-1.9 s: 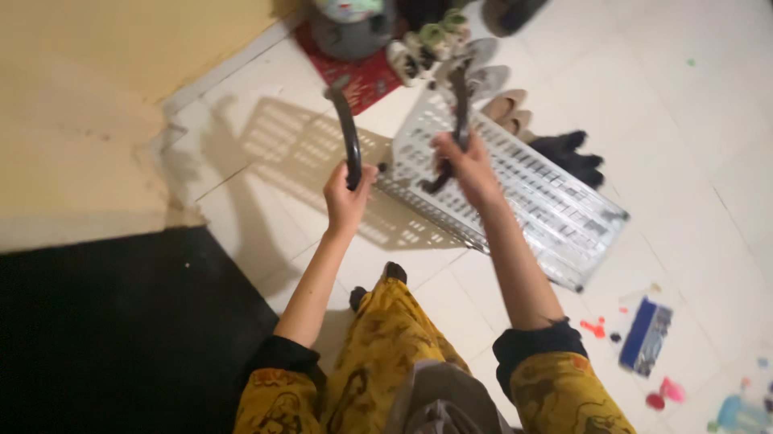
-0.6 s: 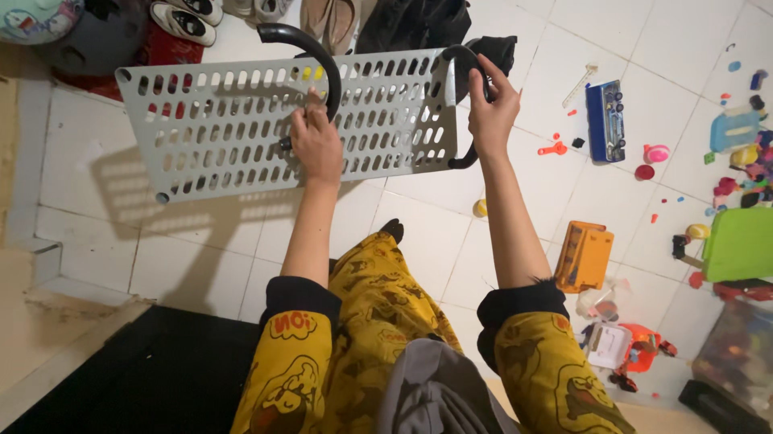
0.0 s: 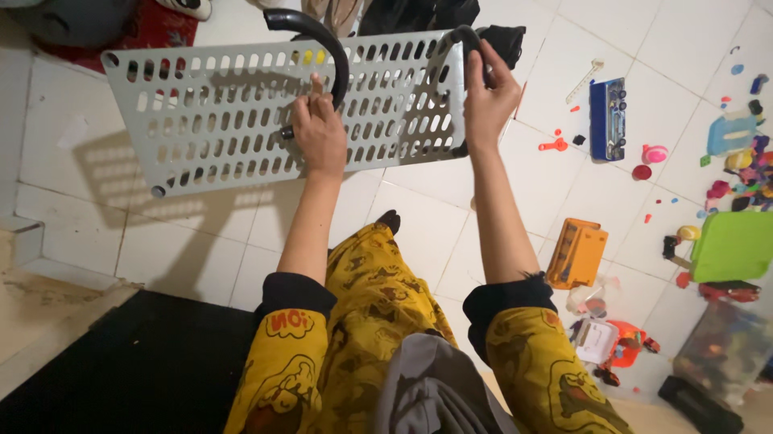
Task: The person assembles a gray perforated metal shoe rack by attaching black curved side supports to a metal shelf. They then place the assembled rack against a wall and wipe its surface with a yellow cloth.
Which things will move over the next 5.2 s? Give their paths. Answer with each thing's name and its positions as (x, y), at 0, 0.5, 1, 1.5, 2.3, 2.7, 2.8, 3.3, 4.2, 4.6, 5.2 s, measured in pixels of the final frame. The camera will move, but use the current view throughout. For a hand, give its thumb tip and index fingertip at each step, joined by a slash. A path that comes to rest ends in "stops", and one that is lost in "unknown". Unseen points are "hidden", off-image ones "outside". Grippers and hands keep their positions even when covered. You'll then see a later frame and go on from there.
black curved side support: (476, 77) (481, 79) (499, 78) (514, 76) (485, 75) (483, 79) (483, 81) (481, 87) (449, 95) stops
black curved side support: (337, 57) (339, 60) (334, 56) (335, 56) (333, 63) (433, 87) (447, 91) (447, 98) (366, 78) (276, 95) (215, 135)
left hand: (330, 109)/(326, 101) (331, 109)/(326, 98) (329, 106)/(326, 97) (328, 108)/(327, 101) (336, 107)/(322, 87) (447, 152)/(429, 124) (458, 163)/(440, 127) (454, 162)/(439, 140) (378, 151)/(366, 136) (178, 156)/(139, 138) (164, 193)/(173, 182)
right hand: (477, 56)/(486, 42) (470, 60)/(476, 44) (476, 48)/(486, 30) (482, 39)/(488, 20) (472, 53)/(479, 37) (473, 69)/(488, 40) (473, 76)/(492, 45) (470, 102)/(461, 109) (374, 101)/(410, 67) (266, 103)/(269, 95) (182, 138)/(202, 129)

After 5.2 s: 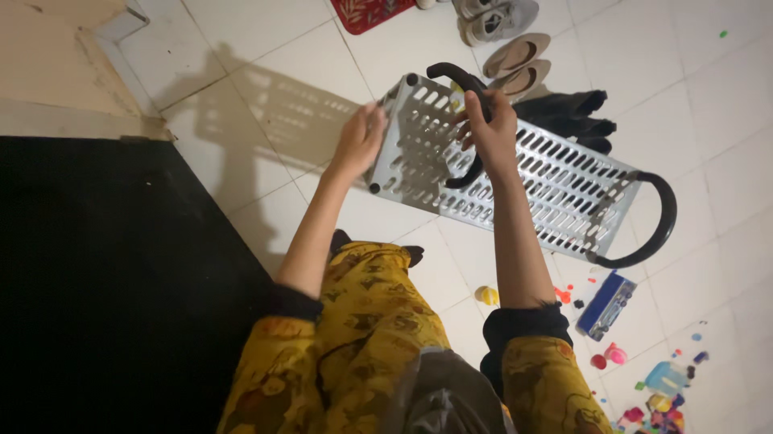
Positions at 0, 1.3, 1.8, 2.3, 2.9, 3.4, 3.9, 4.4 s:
black curved side support: (665, 229) (665, 229) (665, 229) (665, 229) (665, 229) (665, 229) (663, 211) (675, 195)
black curved side support: (484, 111) (457, 105) (434, 107) (417, 113) (413, 111) (405, 118) (390, 133) (396, 120)
left hand: (384, 111)/(379, 106) (388, 60)/(416, 82) (386, 63)/(413, 83) (380, 144)/(395, 151) (385, 146)/(398, 172) (383, 146)/(390, 151) (421, 91)/(410, 69) (415, 85)/(415, 67)
right hand: (469, 94)/(472, 98) (437, 95)/(443, 72) (421, 102)/(429, 77) (402, 98)/(418, 80) (401, 97)/(420, 80) (395, 105)/(410, 87) (646, 167)/(665, 164) (641, 178)/(666, 158)

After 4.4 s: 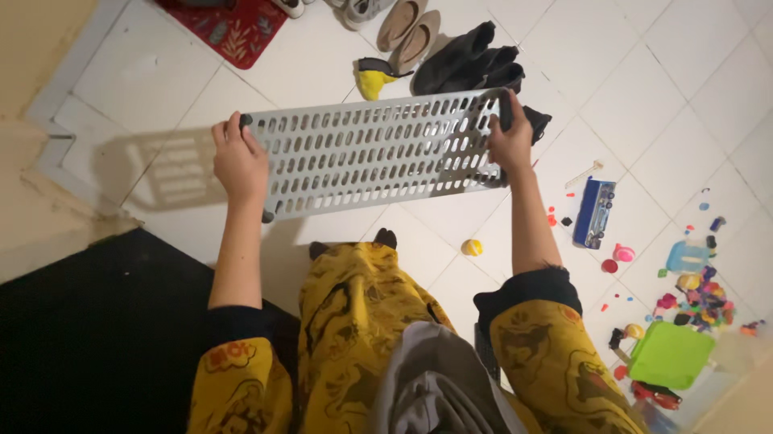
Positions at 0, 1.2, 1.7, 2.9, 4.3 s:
gray perforated shoe rack shelf: (380, 153) (374, 156) (376, 155) (209, 141) outside
black curved side support: (507, 127) (522, 139) (514, 131) (306, 101) outside
black curved side support: (245, 163) (231, 172) (235, 167) (37, 193) outside
left hand: (245, 129)/(238, 114) (237, 129)/(220, 114) (249, 173)/(251, 185) (82, 212)/(13, 200) (22, 171)/outside
right hand: (490, 116)/(507, 88) (504, 142)/(505, 157) (505, 150)/(503, 165) (331, 116)/(339, 131) outside

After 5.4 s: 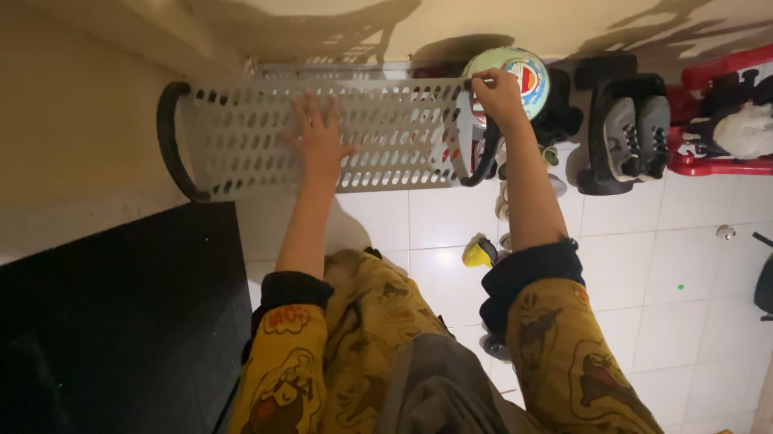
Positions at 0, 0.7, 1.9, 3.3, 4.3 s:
gray perforated shoe rack shelf: (332, 136) (335, 138) (337, 136) (335, 57) (335, 60)
black curved side support: (493, 133) (484, 133) (487, 126) (498, 52) (491, 59)
black curved side support: (167, 142) (171, 142) (182, 146) (164, 53) (157, 43)
left hand: (360, 149)/(333, 93) (358, 145)/(340, 88) (225, 181)/(200, 176) (207, 114)/(194, 97) (434, 26)/outside
right hand: (476, 79)/(473, 77) (467, 79)/(471, 78) (508, 89)/(473, 120) (488, 27)/(473, 61) (481, 18)/outside

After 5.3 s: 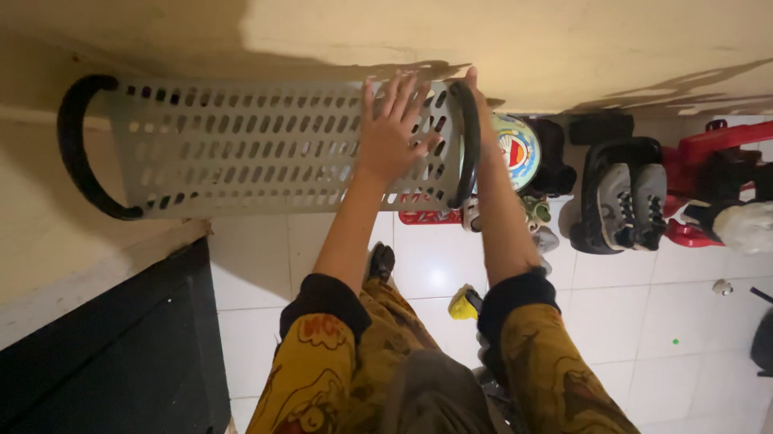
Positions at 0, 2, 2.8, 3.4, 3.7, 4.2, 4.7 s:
black curved side support: (470, 142) (465, 167) (463, 153) (459, 160) (469, 168) stops
black curved side support: (71, 147) (77, 156) (96, 177) (99, 182) (86, 170) stops
left hand: (441, 138)/(425, 84) (439, 166)/(423, 128) (444, 225)/(453, 175) (439, 216)/(455, 175) (441, 214)/(457, 169) (431, 199)/(455, 167) (454, 218)/(446, 167)
right hand: (475, 70)/(445, 88) (493, 89)/(526, 76) (451, 189)/(435, 178) (452, 201)/(439, 182) (562, 161)/(549, 156) (527, 117)/(507, 133) (505, 81)/(494, 111)

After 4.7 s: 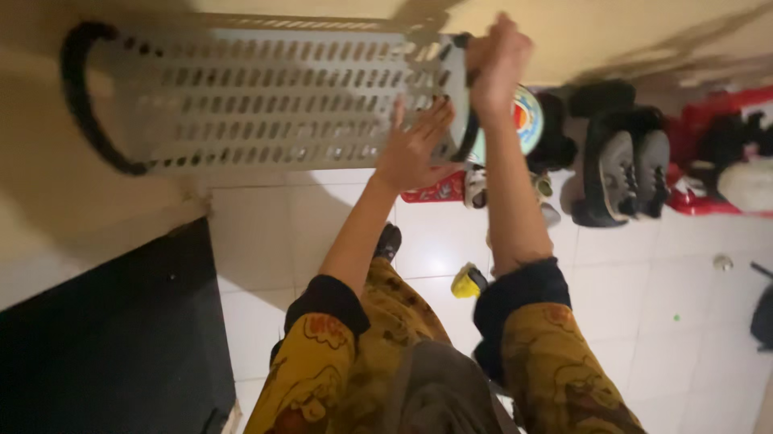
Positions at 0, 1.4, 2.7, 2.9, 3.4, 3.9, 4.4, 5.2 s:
gray perforated shoe rack shelf: (287, 101) (283, 101) (261, 78) stops
black curved side support: (77, 96) (123, 105) (114, 154) stops
yellow cloth with black trim: (467, 282) (467, 282) (467, 282) (467, 282) (467, 282) (464, 286) (494, 281) (434, 180)
left hand: (459, 166)/(451, 111) (155, 176)/(143, 156) (144, 77)/(83, 29) (314, 123)/(289, 95) (511, 299)/(501, 302) (476, 275)/(469, 270) (496, 272)/(491, 263) (271, 171)/(263, 147)
right hand: (510, 16)/(498, 50) (161, 138)/(154, 109) (408, 195)/(410, 189) (511, 250)/(490, 236) (531, 334)/(518, 322) (452, 294)/(467, 287) (512, 300)/(509, 286) (417, 193)/(463, 176)

